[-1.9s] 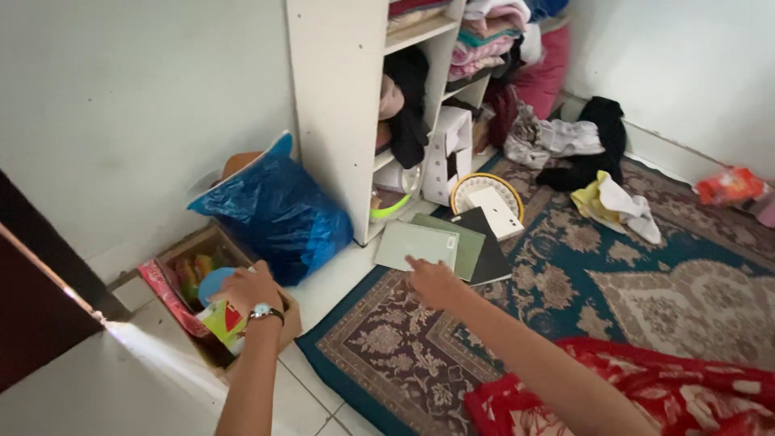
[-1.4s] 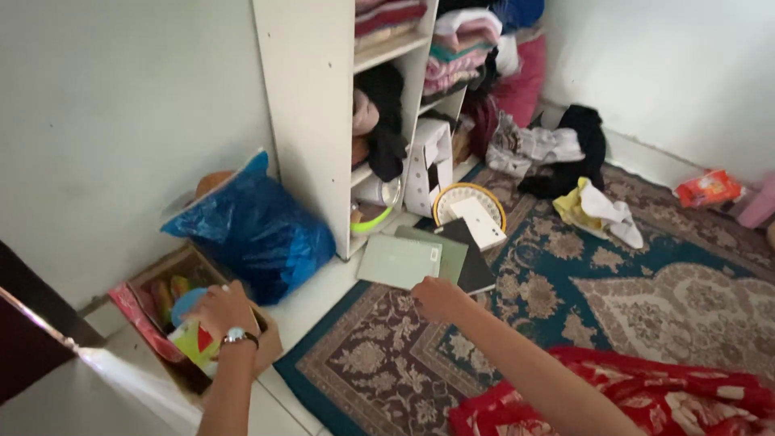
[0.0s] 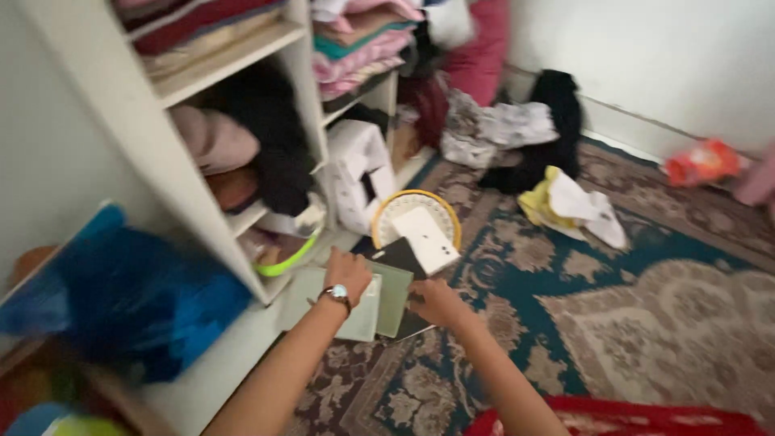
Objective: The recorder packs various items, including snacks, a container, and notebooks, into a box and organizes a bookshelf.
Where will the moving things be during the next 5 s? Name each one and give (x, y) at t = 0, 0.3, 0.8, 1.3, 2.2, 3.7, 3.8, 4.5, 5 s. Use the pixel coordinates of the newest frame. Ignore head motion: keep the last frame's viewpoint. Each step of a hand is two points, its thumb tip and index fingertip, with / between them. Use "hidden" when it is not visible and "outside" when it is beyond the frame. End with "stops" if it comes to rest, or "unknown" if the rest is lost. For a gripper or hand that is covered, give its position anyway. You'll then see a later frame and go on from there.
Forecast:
light green spiral notebook: (339, 310) (339, 310) (347, 300) (330, 291) (365, 261) (345, 271) (345, 274) (351, 276) (352, 271)
dark green spiral notebook: (390, 297) (390, 297) (390, 297) (390, 297) (390, 297) (390, 297) (390, 297) (383, 340) (391, 268)
left hand: (354, 282)/(358, 277) (351, 260)/(358, 244) (344, 282)/(350, 262) (346, 278)/(356, 247) (349, 266)/(336, 239) (319, 249)/(321, 246) (319, 251)/(322, 248) (326, 252)/(328, 247) (321, 249)/(321, 245)
right hand: (411, 306)/(410, 291) (405, 293)/(404, 278) (387, 276)/(393, 265) (366, 284)/(369, 252) (397, 250)/(401, 255) (397, 285)/(399, 247) (394, 292)/(398, 250) (403, 313)/(415, 317) (395, 276)/(393, 264)

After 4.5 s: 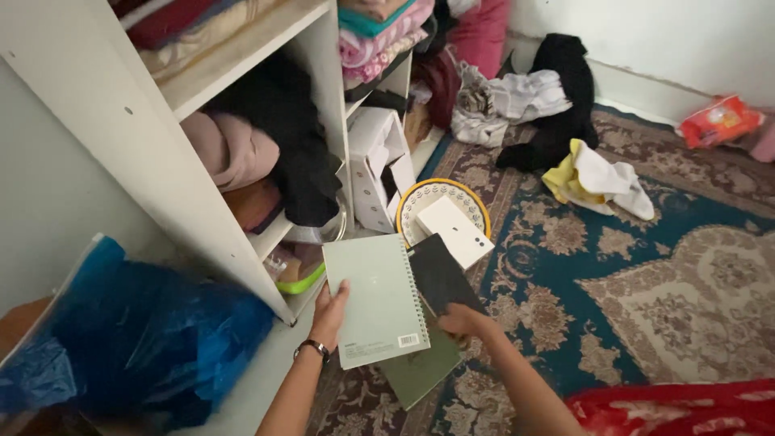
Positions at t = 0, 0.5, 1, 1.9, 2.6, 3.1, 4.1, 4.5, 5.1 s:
light green spiral notebook: (375, 299) (377, 292) (400, 282) (396, 315) (379, 317) (384, 324) (390, 325) (406, 345) (416, 342)
dark green spiral notebook: (420, 361) (437, 307) (469, 317) (421, 392) (401, 364) (404, 373) hidden hidden hidden
black spiral notebook: (441, 280) (441, 280) (441, 280) (441, 280) (445, 284) (448, 297) (479, 274) (454, 284) (442, 288)
left hand: (347, 282)/(346, 273) (342, 282)/(339, 274) (370, 276)/(371, 264) (375, 302)/(373, 292) (360, 304)/(355, 297) (366, 307)/(362, 299) (372, 308)/(357, 295) (382, 300)/(374, 294) (396, 276)/(405, 283)
right hand: (436, 326)/(450, 328) (438, 303)/(427, 284) (462, 284)/(447, 287) (468, 267)/(444, 290) (469, 308)/(486, 292) (462, 320)/(481, 318) (491, 279)/(492, 281) (480, 271)/(480, 266) (459, 260)/(479, 229)

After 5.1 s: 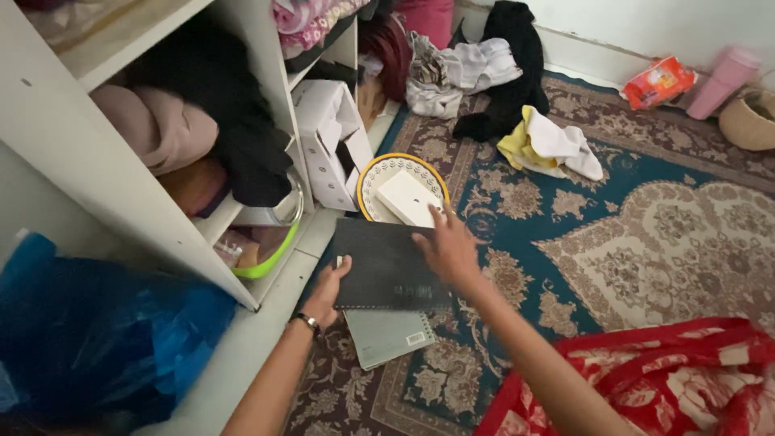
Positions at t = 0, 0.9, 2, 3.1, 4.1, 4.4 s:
black spiral notebook: (390, 265) (372, 249) outside hidden hidden hidden
left hand: (349, 257)/(361, 264) (329, 250)/(335, 246) outside unknown
right hand: (414, 236)/(433, 203) (421, 244)/(427, 215) outside unknown

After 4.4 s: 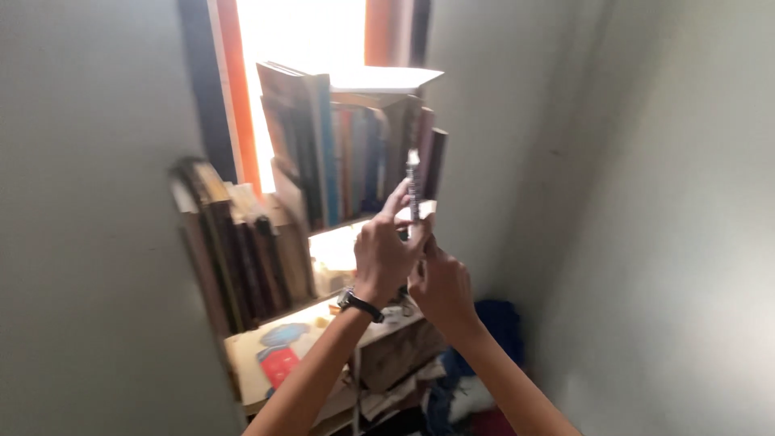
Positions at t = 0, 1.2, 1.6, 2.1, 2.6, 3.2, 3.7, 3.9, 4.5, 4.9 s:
black spiral notebook: (414, 194) (262, 165) (218, 182) (231, 192) (240, 187) (270, 198) stops
left hand: (426, 217)/(402, 175) (264, 239)/(264, 224) (226, 221)/(210, 214) (251, 220)/(242, 201) (295, 233)/(291, 212) (392, 283)/(387, 265) (370, 344)/(367, 331) (360, 350)/(355, 333) (351, 337)/(346, 321) (370, 321)/(365, 304)
right hand: (413, 256)/(423, 228) (303, 213)/(296, 191) (257, 197)/(248, 182) (278, 235)/(265, 203) (328, 229)/(322, 216) (410, 267)/(416, 270) (404, 316)/(398, 313) (387, 328)/(380, 324) (370, 320)/(368, 322) (387, 304)/(386, 303)

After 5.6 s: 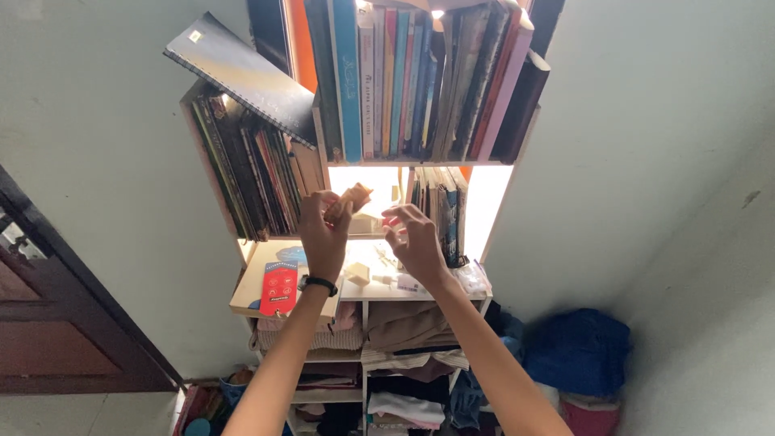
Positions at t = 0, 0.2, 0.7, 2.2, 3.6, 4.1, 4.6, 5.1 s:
small brown case: (349, 202) (360, 195) (361, 195) (379, 192) stops
small clear spray bottle: (401, 282) (401, 282) (401, 282) hidden (399, 251) (379, 260) (371, 264) (368, 266)
left hand: (349, 203)/(337, 199) (355, 196)/(344, 197) (368, 197)/(355, 187) (358, 208)/(372, 181) (366, 266)/(355, 245) (361, 269)/(356, 247) (356, 272)/(351, 249) (363, 274)/(354, 242)
right hand: (385, 225)/(382, 213) (389, 234)/(384, 223) (394, 239)/(388, 227) (389, 265)/(389, 250) (401, 261)/(402, 246) (377, 259)/(382, 243) (367, 261)/(375, 249) (368, 270)/(377, 251)

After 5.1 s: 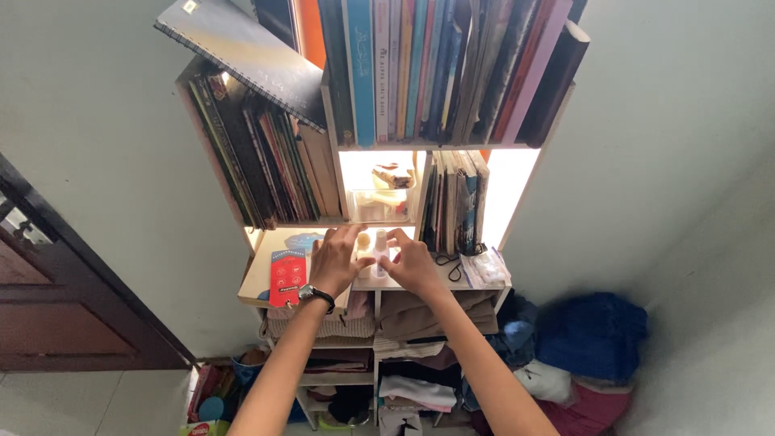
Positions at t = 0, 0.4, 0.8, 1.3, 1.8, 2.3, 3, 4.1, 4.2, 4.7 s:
red card tag: (287, 279) (287, 279) (287, 279) (287, 279) (287, 279) (287, 279) (287, 279) (294, 271) (298, 276) (263, 267)
left hand: (374, 262)/(365, 228) (387, 252)/(370, 218) (384, 255)/(377, 224) (376, 230)/(376, 209) (270, 251)/(267, 247) (173, 345)/(174, 343) (143, 341)/(141, 337) (290, 302)/(295, 280) (294, 287)/(291, 276) (257, 270)/(249, 265)
right hand: (380, 258)/(388, 238) (403, 271)/(406, 266) (405, 268)/(408, 270) (399, 235)/(405, 240) (279, 246)/(284, 238) (181, 340)/(184, 336) (182, 330)/(174, 323) (313, 278)/(315, 277) (314, 271)/(314, 266) (339, 241)/(341, 236)

